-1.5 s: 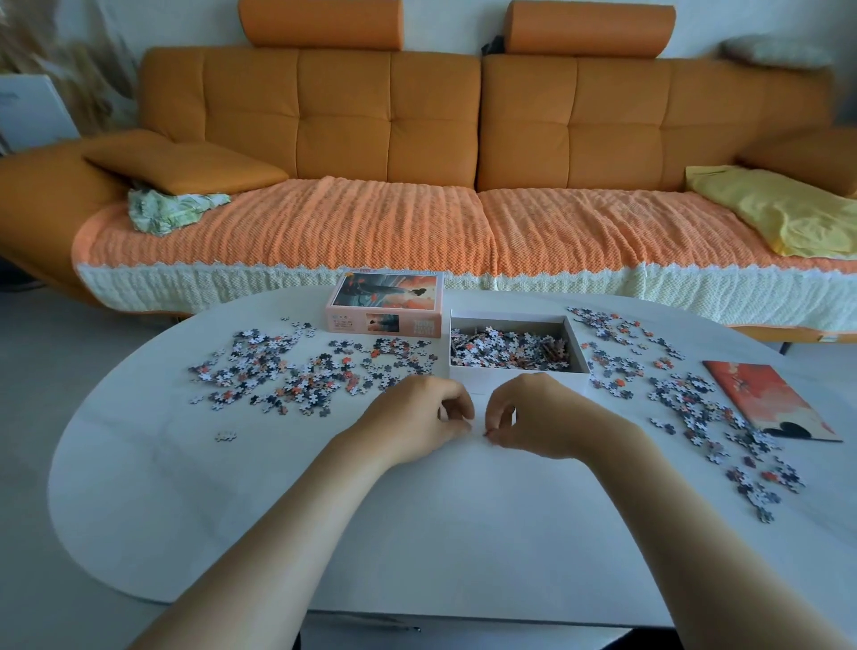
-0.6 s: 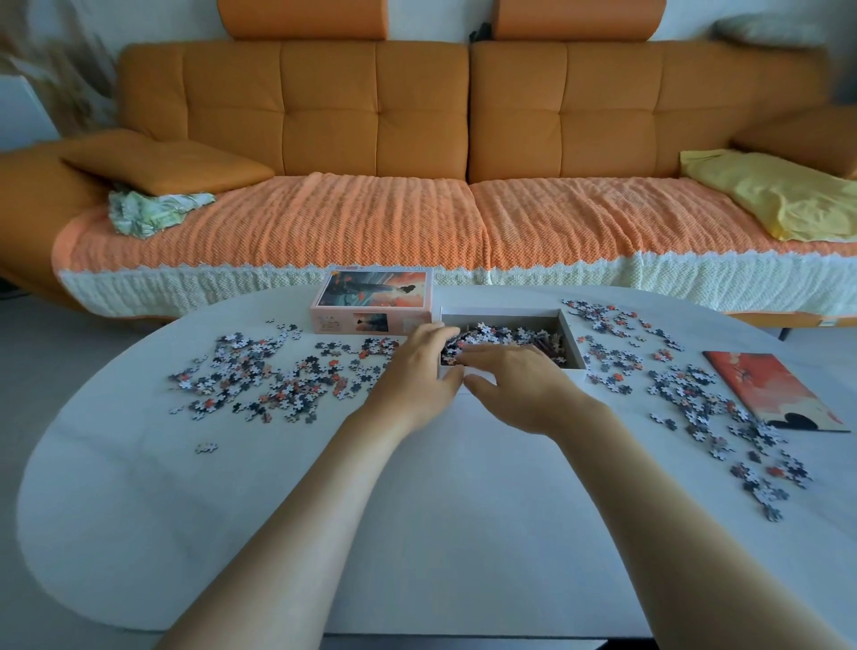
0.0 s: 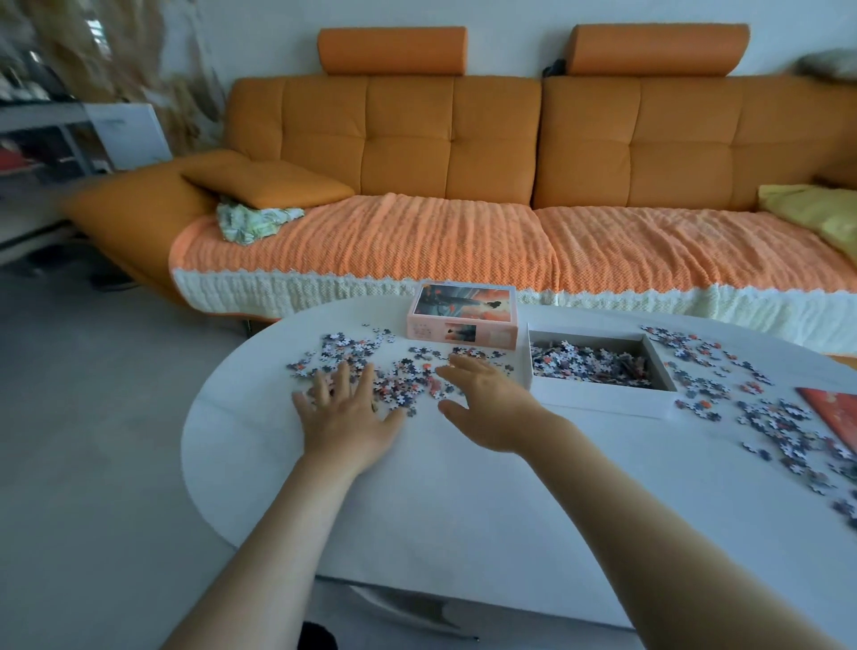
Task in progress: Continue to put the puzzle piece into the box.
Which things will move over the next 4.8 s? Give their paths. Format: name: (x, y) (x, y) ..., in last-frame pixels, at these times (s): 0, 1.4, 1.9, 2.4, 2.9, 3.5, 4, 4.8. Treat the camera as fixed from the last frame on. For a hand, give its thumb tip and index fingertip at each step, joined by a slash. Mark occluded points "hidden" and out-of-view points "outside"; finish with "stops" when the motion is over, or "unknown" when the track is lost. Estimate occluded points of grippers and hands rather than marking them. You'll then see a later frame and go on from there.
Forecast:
open white puzzle box: (597, 373) (597, 373) (597, 373) (597, 373) (597, 373) (602, 366) (576, 386) (579, 388)
large bunch of puzzle pieces: (382, 385) (354, 400) (439, 444) (552, 465) (541, 477) (550, 476) (550, 476) (546, 469)
left hand: (401, 400)/(369, 361) (367, 410)/(348, 364) (452, 457)/(430, 397) (561, 478)/(540, 408) (526, 444)/(509, 397) (552, 406)/(556, 364) (502, 407)/(509, 395) (544, 455)/(556, 428)
right hand: (441, 399)/(436, 362) (366, 405)/(357, 373) (450, 442)/(437, 408) (549, 469)/(529, 433) (553, 444)/(522, 417) (597, 405)/(573, 367) (582, 439)/(547, 416) (569, 459)/(548, 447)

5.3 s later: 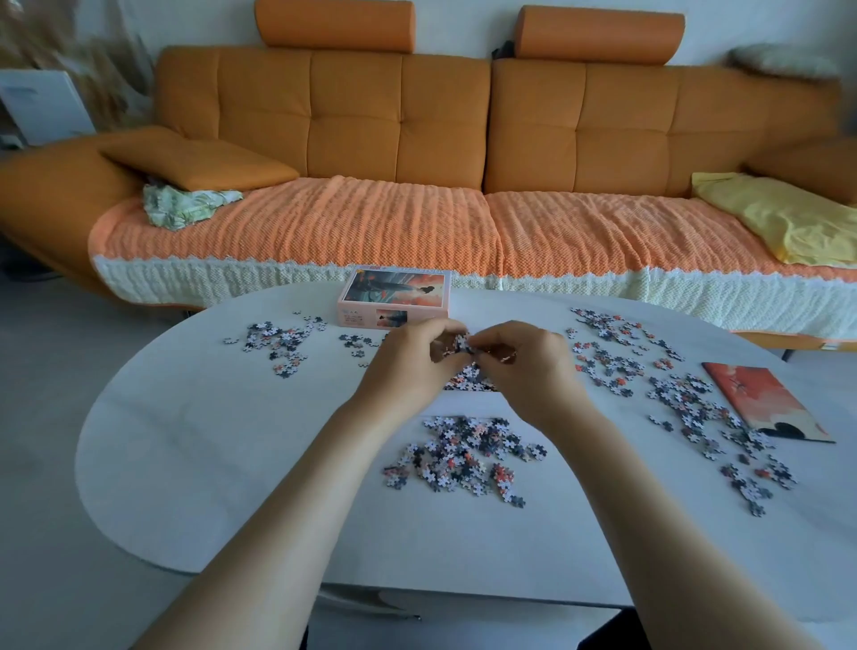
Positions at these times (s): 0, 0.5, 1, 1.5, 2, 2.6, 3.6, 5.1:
left hand: (469, 354)/(466, 323) (455, 379)/(459, 379) (457, 442)/(458, 417) (454, 471)/(455, 417) (447, 443)/(462, 439) (459, 357)/(472, 352) (447, 418)/(452, 420) (456, 454)/(461, 440)
right hand: (481, 354)/(472, 340) (482, 381)/(464, 392) (476, 428)/(454, 415) (464, 477)/(473, 421) (464, 449)/(454, 445) (486, 364)/(472, 354) (498, 433)/(470, 424) (478, 453)/(473, 448)

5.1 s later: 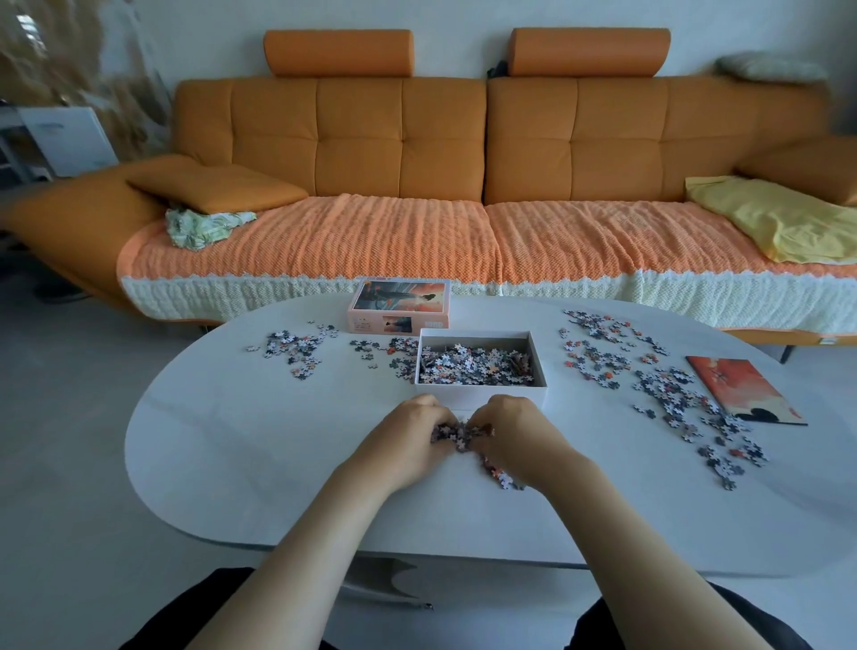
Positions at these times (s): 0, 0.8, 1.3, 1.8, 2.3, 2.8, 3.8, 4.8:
large bunch of puzzle pieces: (461, 436) (466, 449) (466, 449) (487, 450) (489, 452) (462, 448) (466, 379) (450, 445)
left hand: (456, 441)/(461, 428) (468, 358)/(478, 342) (473, 381)/(480, 367) (486, 451)/(487, 416) (507, 466)/(496, 427) (464, 469)/(467, 422) (470, 385)/(473, 375) (462, 377)/(479, 373)
right hand: (475, 439)/(472, 436) (498, 361)/(495, 373) (480, 378)/(478, 384) (511, 437)/(487, 431) (503, 465)/(499, 441) (468, 459)/(479, 418) (483, 390)/(482, 384) (497, 374)/(477, 373)

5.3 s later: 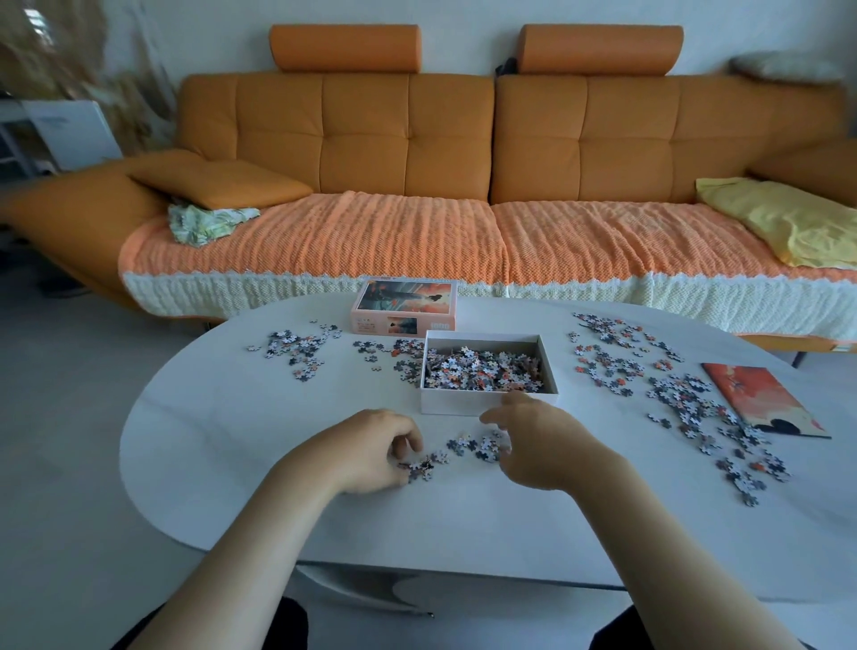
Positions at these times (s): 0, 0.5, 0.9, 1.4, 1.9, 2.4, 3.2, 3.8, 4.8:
large bunch of puzzle pieces: (453, 454) (448, 451) (455, 455) (461, 446) (469, 405) (479, 364) hidden hidden hidden
left hand: (408, 474)/(422, 449) (438, 461)/(445, 424) (444, 470)/(434, 442) (449, 454)/(457, 450) (465, 415)/(469, 406) (464, 352)/(476, 347) (439, 428)/(449, 429) (434, 459)/(432, 450) (459, 362)/(461, 366)
right hand: (507, 448)/(477, 422) (484, 449)/(448, 430) (473, 462)/(464, 430) (460, 456)/(460, 445) (477, 414)/(460, 408) (495, 363)/(482, 362) (459, 438)/(449, 427) (451, 459)/(451, 451) (484, 370)/(474, 368)

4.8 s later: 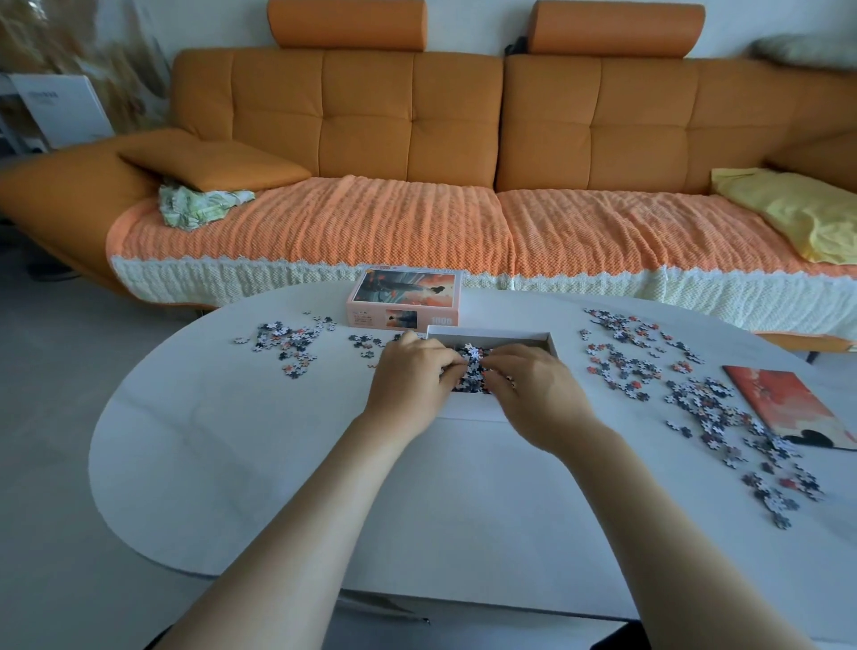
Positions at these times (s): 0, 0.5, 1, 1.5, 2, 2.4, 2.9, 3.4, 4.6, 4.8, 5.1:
small bunch of puzzle pieces: (285, 342) (285, 342) (285, 342) (285, 342) (284, 343) (277, 345) (292, 379) (296, 401) (470, 486) (492, 491) (492, 491)
left hand: (463, 362)/(465, 366) (455, 367)/(447, 336) (403, 348)/(406, 317) (326, 368)/(313, 335) (265, 341)/(256, 317) (268, 337)/(264, 308) (294, 374)/(309, 352) (332, 432)/(314, 358) (477, 469)/(474, 398) (493, 434)/(495, 389) (457, 396)/(472, 389)
right hand: (491, 372)/(479, 368) (472, 390)/(474, 370) (421, 372)/(415, 345) (347, 366)/(369, 336) (301, 335)/(295, 321) (280, 334)/(293, 337) (321, 363)/(309, 352) (342, 383)/(341, 355) (497, 456)/(460, 434) (530, 429)/(499, 414) (529, 406)/(509, 398)

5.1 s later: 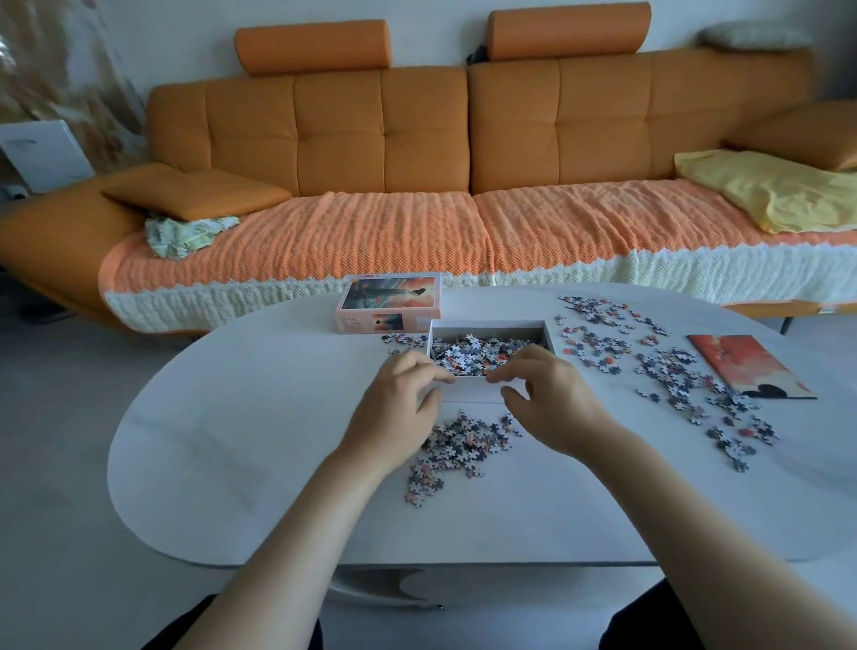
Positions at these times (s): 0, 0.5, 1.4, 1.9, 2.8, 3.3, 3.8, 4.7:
small bunch of puzzle pieces: (455, 449) (466, 429) (474, 347) (455, 452) (450, 445) (459, 429) (473, 355) (463, 440)
left hand: (440, 384)/(453, 376) (465, 443)/(468, 417) (473, 349)/(493, 326) (445, 371)/(454, 363) (425, 495)/(422, 412) (446, 440)/(457, 430) (466, 363)/(474, 353) (444, 415)/(451, 412)
right hand: (505, 387)/(487, 381) (470, 443)/(472, 434) (488, 356)/(482, 319) (488, 381)/(471, 370) (463, 465)/(469, 407) (455, 444)/(457, 426) (479, 369)/(470, 349) (475, 414)/(444, 407)

